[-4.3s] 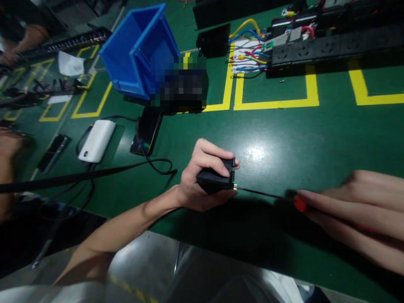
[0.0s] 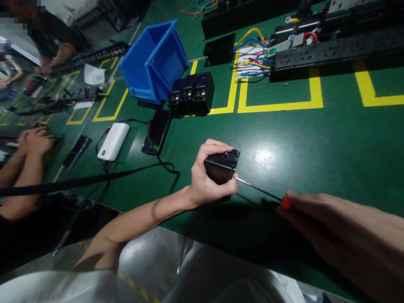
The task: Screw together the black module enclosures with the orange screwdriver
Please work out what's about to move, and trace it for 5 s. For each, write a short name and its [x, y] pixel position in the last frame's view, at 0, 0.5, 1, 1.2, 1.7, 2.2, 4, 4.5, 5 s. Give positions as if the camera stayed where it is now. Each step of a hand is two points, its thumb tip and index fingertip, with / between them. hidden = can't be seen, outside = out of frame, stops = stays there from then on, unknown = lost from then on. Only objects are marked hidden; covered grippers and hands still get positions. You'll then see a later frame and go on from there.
black module enclosure: [222, 167] [220, 166] [221, 167] [221, 168] [220, 165] [222, 169] [234, 150] [235, 150] [235, 154]
orange and black screwdriver: [288, 204] [286, 195] [287, 201] [279, 207] [285, 200] [284, 208] hidden [301, 176] [301, 178]
left hand: [238, 176]/[231, 151] [236, 174]/[230, 150] [239, 176]/[231, 154] [237, 175]/[232, 153] [238, 173]/[230, 151] [238, 177]/[233, 155] [247, 162]/[248, 131] [248, 162]/[247, 130] [248, 169]/[247, 133]
right hand: [296, 231]/[289, 222] [287, 206]/[279, 199] [285, 210]/[282, 207] [271, 201]/[281, 227] [288, 209]/[273, 197] [273, 196]/[274, 217] unknown

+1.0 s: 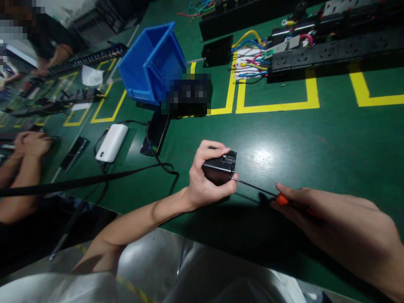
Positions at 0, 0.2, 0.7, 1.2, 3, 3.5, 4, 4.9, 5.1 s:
black module enclosure: [220, 167] [220, 168] [219, 165] [221, 169] [232, 150] [234, 150] [233, 154] stops
orange and black screwdriver: [285, 200] [277, 206] [284, 199] [282, 207] hidden [298, 175] [298, 177] [299, 180] [295, 184]
left hand: [237, 176]/[230, 155] [236, 175]/[230, 154] [237, 173]/[229, 151] [237, 177]/[232, 155] [245, 162]/[246, 131] [247, 162]/[245, 130] [246, 169]/[245, 133] [246, 164]/[244, 132] [244, 165]/[246, 134]
right hand: [283, 209]/[280, 206] [269, 200]/[279, 226] [286, 208]/[271, 196] [271, 195]/[272, 216] unknown

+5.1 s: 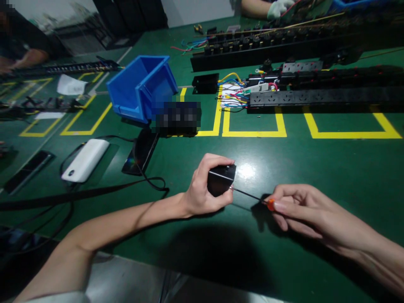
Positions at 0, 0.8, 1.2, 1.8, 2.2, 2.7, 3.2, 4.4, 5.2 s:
black module enclosure: [222, 180] [220, 181] [221, 177] [218, 175] [219, 175] [219, 177] [221, 168] [245, 206] [238, 176]
orange and black screwdriver: [272, 205] [271, 208] [272, 203] [274, 202] [272, 199] [272, 203] [285, 196] [281, 180] [281, 180]
left hand: [230, 187]/[232, 162] [230, 189]/[233, 163] [231, 188]/[233, 157] [230, 183]/[228, 152] [230, 183]/[230, 154] [229, 184]/[230, 156] [232, 184]/[222, 147] [242, 228]/[249, 189] [237, 186]/[234, 159]
right hand: [266, 203]/[271, 216] [266, 215]/[271, 218] [271, 209]/[264, 203] [280, 216]/[272, 208] [270, 204]/[269, 206] [271, 211]/[264, 197] [284, 204]/[275, 189] [244, 223]/[248, 189] [239, 191]/[243, 169]

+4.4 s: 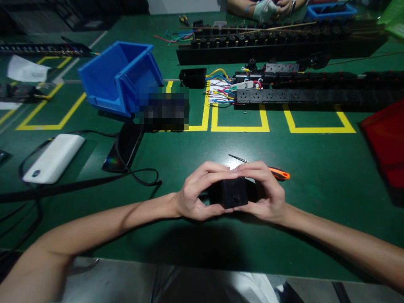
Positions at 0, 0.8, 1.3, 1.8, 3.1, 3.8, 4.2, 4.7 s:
black module enclosure: [234, 193] [227, 167] [223, 170] [222, 159] [219, 159] [223, 160] [224, 161] [227, 165]
left hand: [231, 214]/[237, 176] [226, 176]/[223, 151] [221, 163]/[221, 151] [216, 156]/[222, 146] [229, 176]/[217, 157] [226, 172]/[215, 152] [226, 172]/[213, 158] [232, 184]/[225, 161]
right hand: [233, 208]/[236, 176] [228, 181]/[231, 161] [231, 178]/[228, 158] [232, 184]/[237, 153] [234, 182]/[243, 147] [244, 165]/[241, 154] [244, 168]/[240, 157] [243, 174]/[245, 149]

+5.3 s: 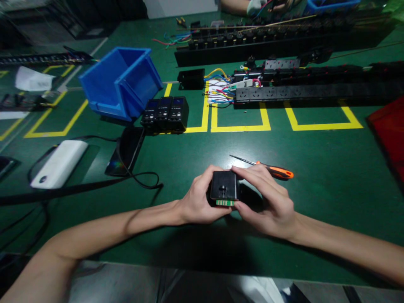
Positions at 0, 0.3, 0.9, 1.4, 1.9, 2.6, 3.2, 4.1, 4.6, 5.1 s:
black module enclosure: [223, 188] [225, 184] [234, 179] [230, 169] [228, 166] [224, 162] [225, 164] [222, 167] [221, 167] [221, 163]
left hand: [235, 212]/[228, 177] [234, 203]/[229, 170] [228, 198]/[231, 162] [228, 185]/[226, 156] [230, 181]/[223, 154] [226, 173]/[218, 149] [228, 177]/[214, 151] [223, 168]/[213, 156] [222, 168]/[213, 156] [219, 167]/[212, 152]
right hand: [233, 204]/[233, 168] [235, 199]/[234, 164] [240, 193]/[238, 161] [239, 180]/[243, 148] [232, 180]/[230, 157] [233, 182]/[230, 152] [246, 168]/[235, 151] unknown

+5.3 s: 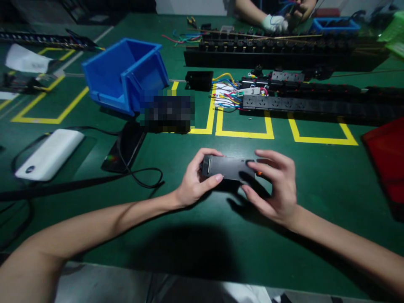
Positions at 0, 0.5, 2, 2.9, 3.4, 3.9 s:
black module enclosure: [227, 170] [237, 176] [236, 181] [234, 181] stops
left hand: [224, 177]/[220, 157] [232, 189]/[229, 156] [166, 143]/[152, 120] [144, 144]/[124, 128] [143, 144]/[124, 129] [172, 161]/[162, 136]
right hand: [242, 185]/[244, 166] [238, 185]/[247, 163] [235, 190]/[246, 169] [233, 191]/[243, 170] stops

